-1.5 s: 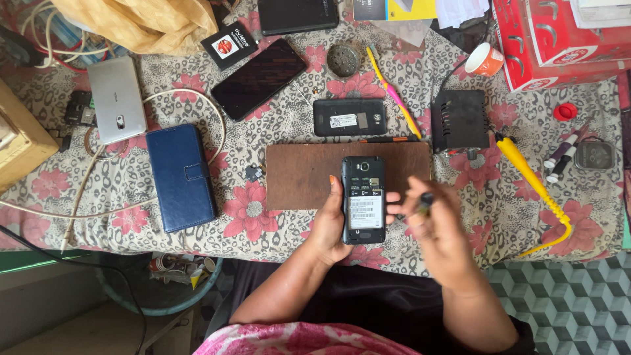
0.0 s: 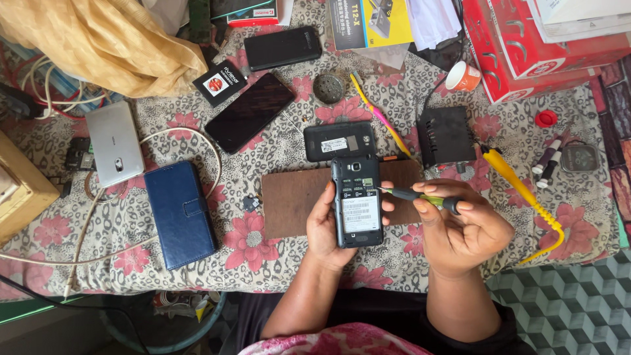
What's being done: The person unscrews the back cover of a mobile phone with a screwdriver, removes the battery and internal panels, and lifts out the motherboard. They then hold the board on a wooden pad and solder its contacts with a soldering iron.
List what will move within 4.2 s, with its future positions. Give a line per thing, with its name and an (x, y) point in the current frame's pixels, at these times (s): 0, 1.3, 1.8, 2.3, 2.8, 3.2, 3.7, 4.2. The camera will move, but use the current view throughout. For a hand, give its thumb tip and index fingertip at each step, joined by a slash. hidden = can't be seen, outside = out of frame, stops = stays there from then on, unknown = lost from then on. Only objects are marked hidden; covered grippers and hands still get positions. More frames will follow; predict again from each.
black and green screwdriver: (424, 198) (413, 204) (409, 199) (416, 198) (417, 203) (413, 197) stops
right hand: (418, 202)/(467, 205) (411, 214)/(428, 208) (400, 207)/(439, 204) (403, 207)/(448, 205) (408, 203)/(453, 201) (409, 205)/(443, 200) (409, 204)/(446, 194) (416, 200)/(450, 199)

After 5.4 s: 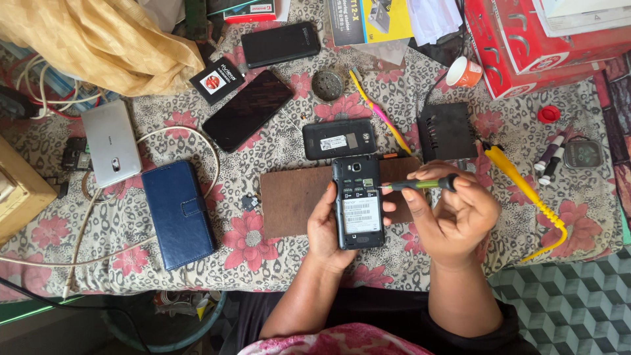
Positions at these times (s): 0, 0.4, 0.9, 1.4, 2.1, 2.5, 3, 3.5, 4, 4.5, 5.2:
black phone without back cover: (358, 201) (357, 200) (355, 199) (357, 199) (348, 198) (329, 193) (342, 192) (353, 192) (362, 194) (367, 190) (375, 194)
black and green screwdriver: (422, 183) (442, 179) (403, 183) (398, 180) (387, 156) (358, 128) (375, 195) (374, 229) (374, 231) (403, 223) (411, 216)
left hand: (329, 183)/(373, 178) (329, 182)/(371, 170) (330, 184)/(366, 179) (339, 188)/(366, 181) (327, 186)/(352, 173) (300, 183)/(331, 162) (312, 179)/(346, 162) (323, 180)/(367, 173) (333, 178)/(377, 175) (369, 203)/(360, 160) (382, 212)/(363, 164)
right hand: (408, 193)/(458, 183) (433, 183)/(491, 173) (382, 188)/(397, 153) (379, 186)/(394, 157) (369, 173)/(385, 148) (356, 146)/(362, 121) (364, 206)/(366, 190) (366, 239)/(361, 218) (368, 243)/(367, 220) (381, 231)/(382, 211) (388, 223)/(389, 209)

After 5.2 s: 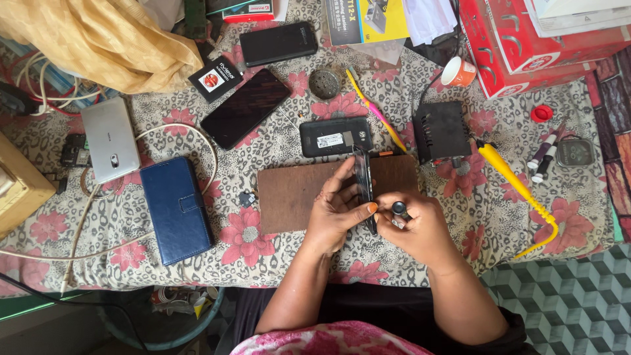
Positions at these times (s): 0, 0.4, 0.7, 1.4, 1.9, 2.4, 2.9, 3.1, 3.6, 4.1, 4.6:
black phone without back cover: (366, 190) (367, 189) (369, 189) (373, 184) (372, 185) (375, 185) (377, 189) (381, 194) (384, 199) stops
black and green screwdriver: (401, 212) (400, 211) (404, 210) (412, 205) (405, 208) (412, 204) (419, 203) (435, 197) (436, 195) (436, 200) (435, 201)
left hand: (372, 208)/(354, 160) (374, 212)/(358, 161) (376, 213)/(360, 160) (382, 225)/(365, 159) (377, 227)/(367, 162) (380, 229)/(371, 163) (378, 233)/(373, 166) (380, 239)/(380, 171) (379, 243)/(387, 179) stops
right hand: (378, 219)/(380, 205) (378, 221)/(381, 209) (381, 222)/(381, 209) (387, 216)/(387, 205) (383, 217)/(385, 208) (387, 214)/(387, 203) (391, 207)/(392, 192) (402, 201)/(406, 179) (407, 202)/(408, 166) (417, 204)/(408, 170) (413, 200)/(405, 171)

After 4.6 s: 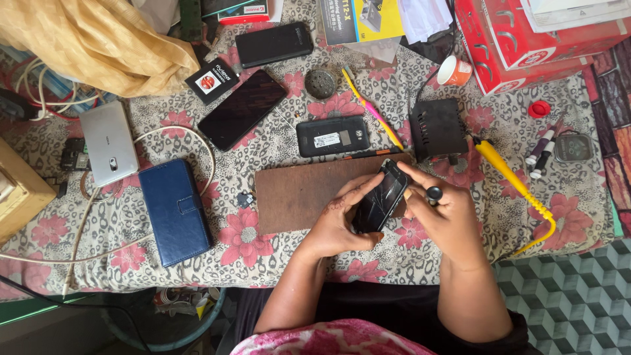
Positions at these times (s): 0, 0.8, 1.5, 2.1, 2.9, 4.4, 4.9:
black phone without back cover: (382, 198) (377, 203) (364, 208) (360, 212) (363, 202) (376, 212) (364, 201)
black and green screwdriver: (433, 196) (428, 195) (417, 191) (406, 191) (434, 195) (418, 218) (409, 226)
left hand: (378, 240)/(384, 177) (369, 236)/(381, 178) (349, 205)/(379, 191) (347, 208)/(377, 196) (366, 238)/(365, 179) (365, 232)/(385, 196) (362, 229)/(356, 173)
right hand: (411, 196)/(403, 167) (393, 189)/(399, 163) (374, 206)/(401, 178) (371, 211)/(402, 182) (398, 203)/(399, 174) (393, 230)/(384, 193) (376, 237)/(377, 198)

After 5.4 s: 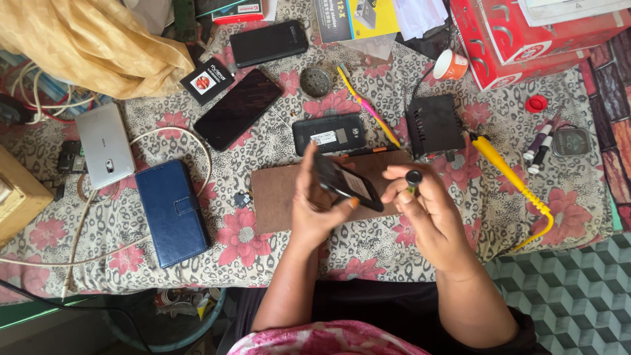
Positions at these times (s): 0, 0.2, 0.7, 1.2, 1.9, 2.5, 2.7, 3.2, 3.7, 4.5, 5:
black phone without back cover: (347, 184) (333, 174) (331, 171) (337, 175) (337, 175) (339, 176) (340, 177) (341, 179) (339, 182) (329, 176) (334, 176)
black and green screwdriver: (412, 182) (421, 203) (389, 219) (379, 225) (364, 225) (368, 226) (374, 222) (364, 228) (375, 225) (361, 239) (365, 227)
left hand: (355, 204)/(317, 143) (334, 184)/(294, 141) (341, 186)/(300, 151) (351, 191)/(310, 159) (347, 187)/(312, 161) (355, 190)/(317, 160) (359, 192)/(319, 161) (359, 193)/(321, 160) (357, 198)/(325, 163) (353, 188)/(315, 166) (357, 193)/(323, 171)
right hand: (399, 196)/(391, 172) (404, 212)/(401, 196) (392, 234)/(412, 226) (375, 238)/(392, 231) (363, 238)/(376, 239) (367, 240)/(378, 236) (374, 234)/(385, 230) (365, 238)/(377, 239) (381, 239)/(390, 234) (357, 255)/(369, 253) (366, 241)/(376, 238)

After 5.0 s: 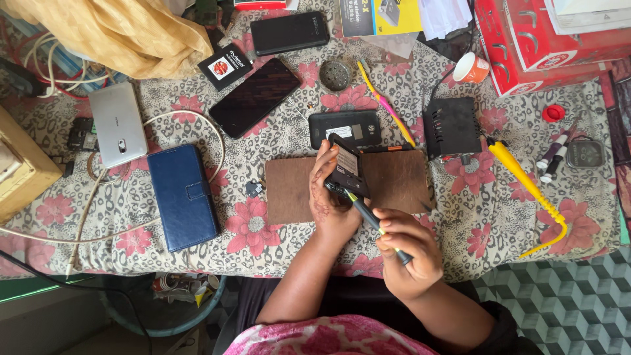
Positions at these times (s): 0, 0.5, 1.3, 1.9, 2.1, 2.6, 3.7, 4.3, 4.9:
black phone without back cover: (346, 170) (345, 170) (336, 164) (333, 165) (332, 165) (337, 170) (335, 169) (333, 168) (321, 166)
black and green screwdriver: (376, 224) (371, 225) (386, 212) (369, 211) (361, 214) (392, 208) (372, 215) (365, 213) (374, 204)
left hand: (367, 189)/(336, 163) (367, 189)/(334, 165) (335, 178)/(306, 145) (339, 182)/(305, 149) (336, 183)/(304, 149) (333, 183)/(314, 148) (329, 181)/(306, 150) (331, 180)/(304, 152) (322, 177)/(288, 154)
right hand: (376, 238)/(387, 236) (369, 242)/(378, 239) (389, 226)/(401, 221) (368, 224)/(373, 225) (358, 231)/(363, 229) (393, 219)/(399, 210) (374, 227)/(381, 224) (365, 224)/(371, 225) (374, 213)/(383, 207)

